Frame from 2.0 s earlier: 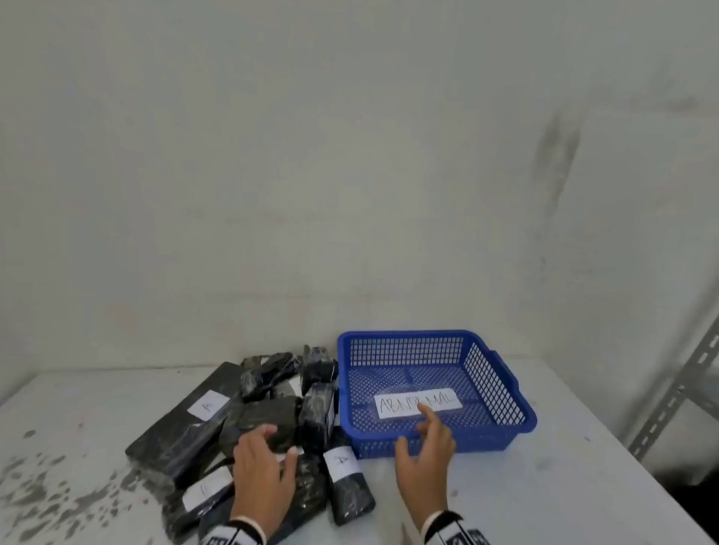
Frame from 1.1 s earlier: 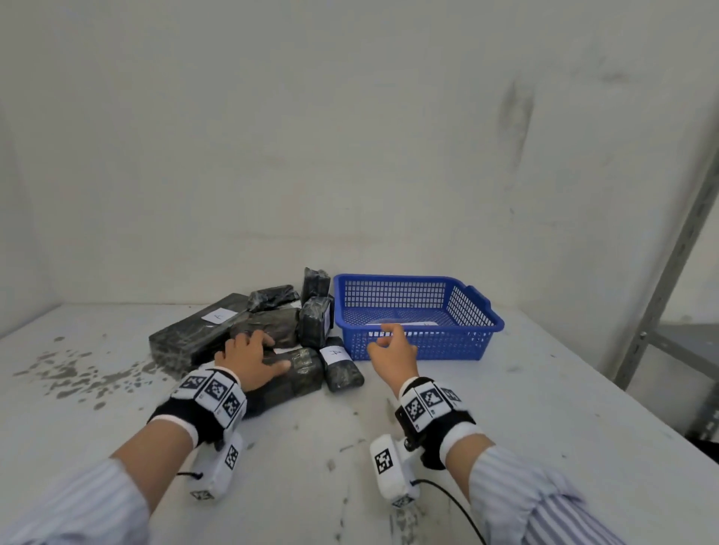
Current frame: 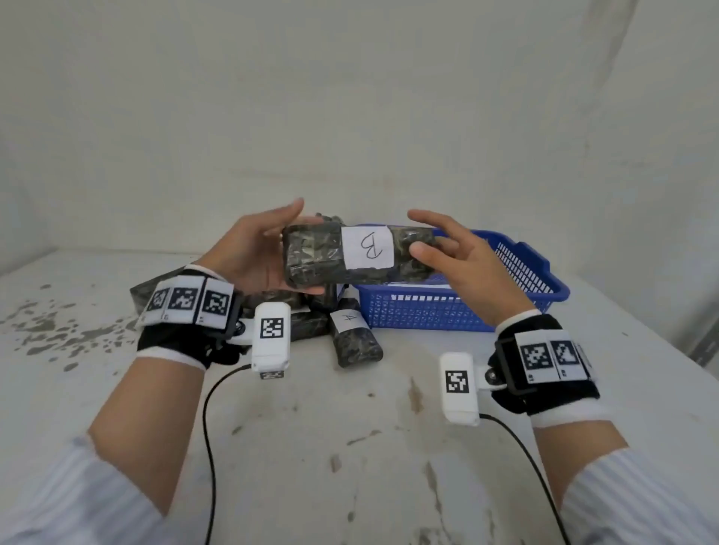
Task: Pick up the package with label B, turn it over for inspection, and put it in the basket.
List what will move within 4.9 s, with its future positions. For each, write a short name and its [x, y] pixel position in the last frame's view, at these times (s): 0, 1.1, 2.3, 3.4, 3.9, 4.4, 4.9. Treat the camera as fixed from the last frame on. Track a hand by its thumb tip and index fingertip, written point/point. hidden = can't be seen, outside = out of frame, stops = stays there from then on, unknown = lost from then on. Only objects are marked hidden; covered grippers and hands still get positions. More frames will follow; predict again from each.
black wrapped package labeled B: [359, 254] [387, 219] [388, 249] [378, 261] [375, 262] [377, 251] [374, 259]
left hand: [320, 216]/[334, 233] [355, 233]/[324, 187] [347, 244]/[319, 199] [334, 231]/[320, 234] [369, 250]/[316, 235] [338, 242]/[318, 220] [302, 226]/[319, 234]
right hand: [413, 246]/[408, 215] [424, 228]/[432, 194] [407, 255]/[437, 225] [435, 243]/[430, 243] [396, 261]/[422, 245] [414, 252]/[436, 220] [445, 245]/[425, 244]

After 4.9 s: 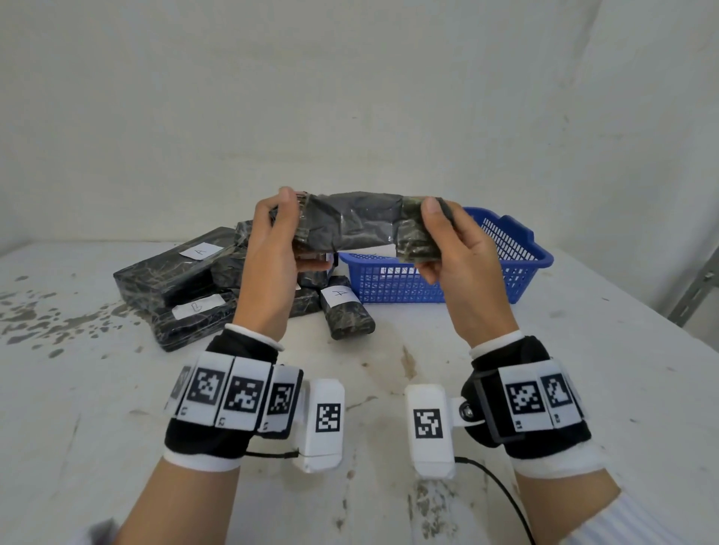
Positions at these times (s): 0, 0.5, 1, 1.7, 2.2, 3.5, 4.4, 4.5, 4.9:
left hand: [288, 191]/[306, 201] [321, 210]/[314, 205] [360, 219]/[314, 204] [313, 205]/[302, 189] [344, 218]/[303, 196] [323, 201]/[314, 190] [296, 198]/[306, 186] [313, 202]/[308, 187] [358, 222]/[303, 182]
right hand: [432, 207]/[412, 208] [409, 213]/[412, 213] [378, 228]/[406, 209] [428, 204]/[427, 183] [406, 209]/[418, 198] [423, 199]/[420, 172] [417, 212]/[413, 194] [413, 214]/[413, 194] [382, 236]/[414, 188]

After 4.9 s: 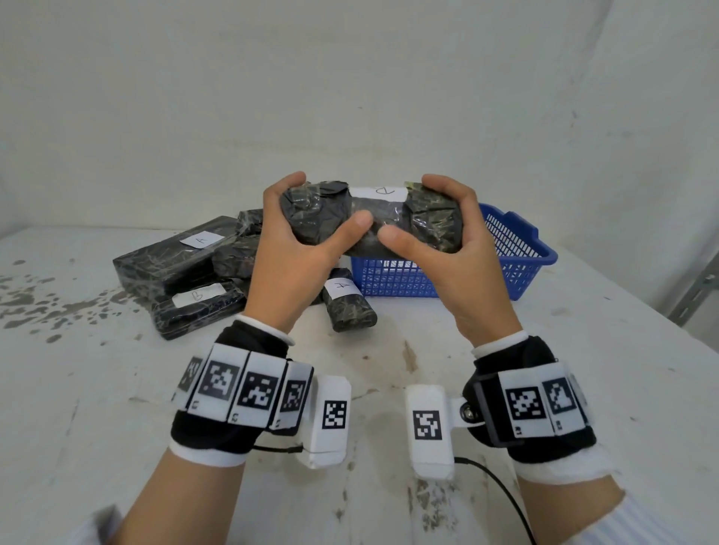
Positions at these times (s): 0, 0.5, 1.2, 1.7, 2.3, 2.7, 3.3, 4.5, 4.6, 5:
black wrapped package labeled B: [372, 220] [377, 224] [373, 226] [376, 230] [380, 231] [359, 210] [377, 211] [355, 208] [359, 205] [365, 224]
left hand: [365, 212]/[309, 170] [357, 210]/[313, 178] [308, 194]/[314, 178] [352, 201]/[315, 184] [354, 209]/[299, 201] [350, 208]/[311, 170] [374, 222]/[364, 178] [350, 218]/[329, 187] [353, 216]/[335, 186] [353, 204]/[343, 201]
right hand: [389, 227]/[422, 179] [416, 202]/[434, 170] [438, 195]/[430, 195] [419, 200]/[424, 197] [405, 210]/[428, 212] [385, 219]/[387, 203] [403, 205]/[399, 171] [373, 240]/[392, 194] [374, 239]/[386, 201] [375, 228]/[383, 200]

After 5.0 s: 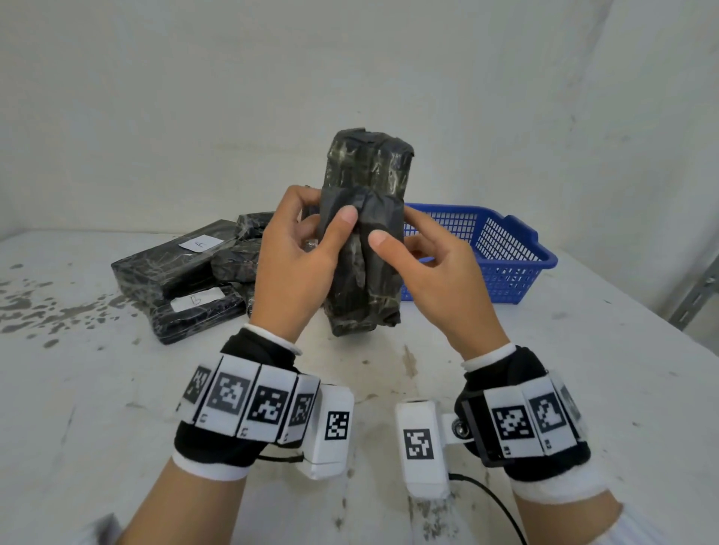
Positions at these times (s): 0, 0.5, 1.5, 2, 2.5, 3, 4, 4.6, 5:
black wrapped package labeled B: [364, 228] [373, 223] [382, 223] [379, 203] [376, 212] [378, 236] [376, 218] [381, 213] [361, 213]
left hand: [352, 208]/[342, 206] [370, 206]/[366, 192] [358, 193]/[384, 212] [363, 233]/[346, 198] [367, 225]/[350, 192] [370, 216]/[369, 196] [363, 208]/[365, 196] [355, 211]/[313, 188] [320, 196]/[284, 177]
right hand: [374, 232]/[382, 204] [374, 225]/[388, 194] [393, 219]/[396, 193] [384, 242]/[424, 167] [388, 233]/[413, 176] [384, 220]/[386, 200] [387, 226]/[389, 196] [453, 195]/[440, 184] [421, 214]/[440, 169]

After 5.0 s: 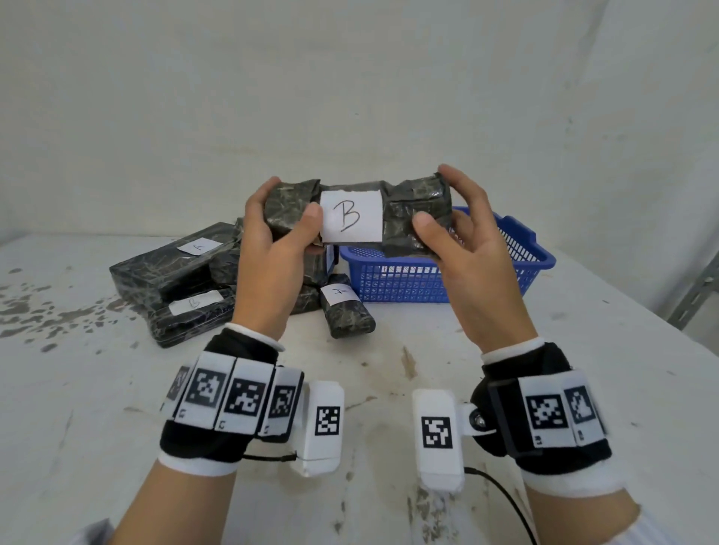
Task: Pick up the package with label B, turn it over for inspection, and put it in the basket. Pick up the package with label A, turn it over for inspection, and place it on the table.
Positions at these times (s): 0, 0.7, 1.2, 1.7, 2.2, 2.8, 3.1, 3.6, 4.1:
black wrapped package labeled B: [358, 215] [370, 226] [371, 229] [429, 208] [492, 249] [473, 272] [468, 280] stops
left hand: [317, 198]/[281, 179] [365, 226]/[313, 194] [339, 202]/[302, 196] [355, 206]/[337, 209] [373, 245]/[371, 250] [375, 248]/[368, 252] [368, 248]/[365, 249] [356, 286]/[311, 291] [352, 287]/[335, 301]
right hand: [418, 216]/[437, 170] [384, 241]/[434, 183] [405, 219]/[433, 189] [475, 208]/[491, 170] [514, 238]/[515, 226] [505, 254]/[505, 242] [504, 247]/[502, 236] [487, 228]/[475, 221] [399, 275]/[400, 274]

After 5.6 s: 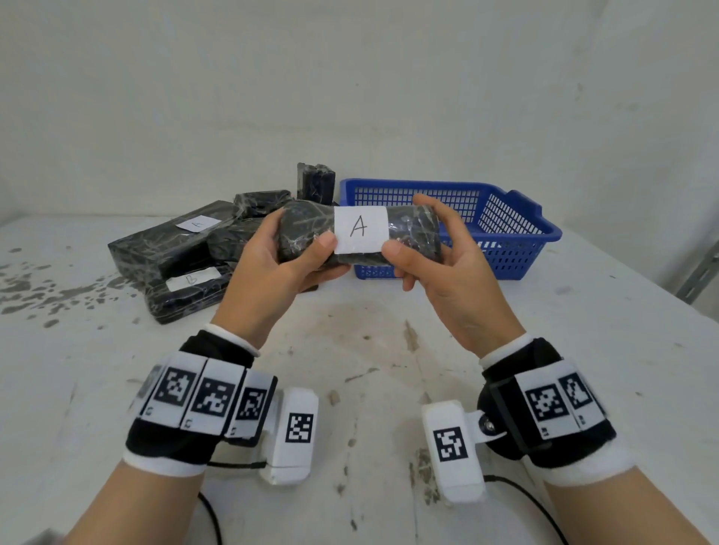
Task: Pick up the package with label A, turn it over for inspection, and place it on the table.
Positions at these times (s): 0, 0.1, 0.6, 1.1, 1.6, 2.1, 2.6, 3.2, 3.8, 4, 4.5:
black wrapped package labeled A: [359, 234] [362, 233] [367, 226] [368, 236] [369, 235] [370, 234] [362, 225] [374, 230] [374, 219] stops
left hand: [333, 237]/[322, 211] [339, 239]/[322, 208] [305, 214]/[320, 202] [307, 203]/[321, 207] [353, 231]/[327, 200] [352, 213]/[327, 196] [308, 196]/[320, 203] [355, 224]/[340, 215] [352, 216]/[322, 179] [333, 207]/[322, 172] [340, 215]/[325, 178]
right hand: [392, 246]/[413, 198] [383, 246]/[413, 201] [414, 223]/[417, 190] [425, 209]/[425, 208] [387, 233]/[416, 199] [401, 218]/[420, 199] [422, 206]/[402, 199] [390, 227]/[410, 205] [402, 223]/[442, 171] [423, 215]/[441, 170] [431, 209]/[438, 177]

